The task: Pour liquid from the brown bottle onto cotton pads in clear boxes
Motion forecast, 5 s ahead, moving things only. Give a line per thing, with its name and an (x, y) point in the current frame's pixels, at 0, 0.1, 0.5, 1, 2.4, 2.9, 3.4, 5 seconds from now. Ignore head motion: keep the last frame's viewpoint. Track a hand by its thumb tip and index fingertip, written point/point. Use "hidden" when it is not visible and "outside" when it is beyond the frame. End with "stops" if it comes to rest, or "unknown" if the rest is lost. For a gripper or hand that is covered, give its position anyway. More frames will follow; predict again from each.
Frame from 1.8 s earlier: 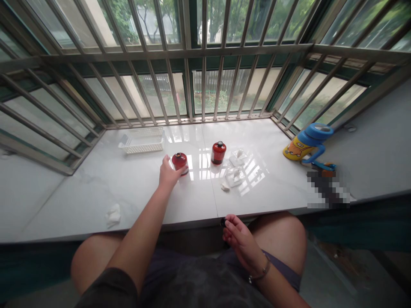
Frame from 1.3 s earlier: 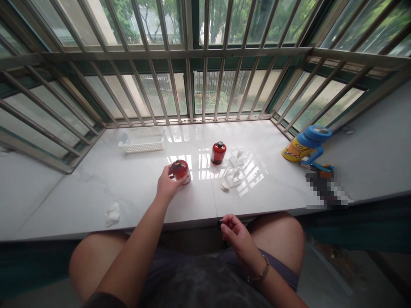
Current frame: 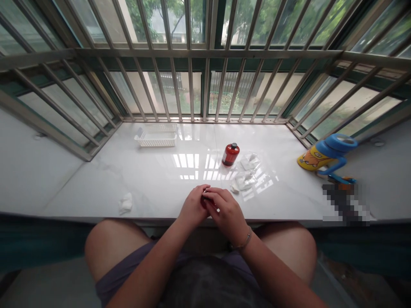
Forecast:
brown bottle: (205, 201) (206, 202) (208, 200) (208, 200) (187, 196) (181, 197) (181, 197) hidden
black bottle cap: (205, 193) (206, 195) (206, 194) (207, 195) (184, 193) (179, 193) (179, 194) hidden
small white tissue wad: (235, 189) (235, 189) (235, 189) hidden (233, 188) (204, 167) hidden (198, 163)
left hand: (210, 201)/(212, 189) (212, 203)/(211, 188) (214, 204)/(212, 190) (216, 205)/(212, 190) (194, 200)/(187, 186) (189, 200)/(181, 186) (189, 200)/(181, 186) unknown
right hand: (208, 201)/(201, 195) (210, 201)/(203, 196) (209, 201)/(209, 195) (216, 201)/(218, 193) (235, 191)/(233, 188) (202, 169)/(204, 165) unknown

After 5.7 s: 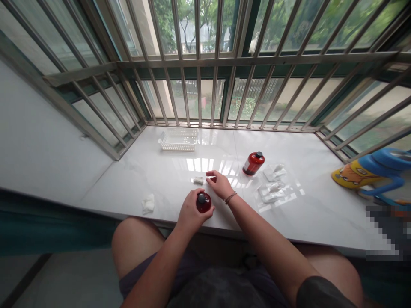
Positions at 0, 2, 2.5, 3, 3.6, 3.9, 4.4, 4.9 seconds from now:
brown bottle: (204, 203) (202, 202) (201, 203) (201, 201) (261, 181) (266, 179) (262, 182) (262, 182)
brown bottle: (254, 163) (254, 163) (254, 163) (254, 163) (254, 163) (254, 163) (254, 160) (224, 174)
black bottle cap: (202, 199) (200, 199) (199, 200) (199, 199) (262, 177) (268, 174) stops
clear box with cotton pads: (275, 173) (275, 173) (275, 173) (275, 173) (275, 173) (275, 173) (276, 166) (277, 162)
left hand: (211, 207)/(204, 192) (211, 206)/(204, 191) (210, 206)/(203, 191) (211, 204)/(203, 190) (275, 190)/(265, 173) (282, 184)/(265, 165) (264, 165)/(252, 154) (232, 179)/(223, 167)
right hand: (206, 179)/(206, 175) (299, 191)/(300, 194) (315, 200)/(316, 199) (279, 185)/(280, 181) (302, 182)/(305, 180) (304, 182)/(306, 177) (279, 165)/(279, 161) (283, 158)/(283, 156)

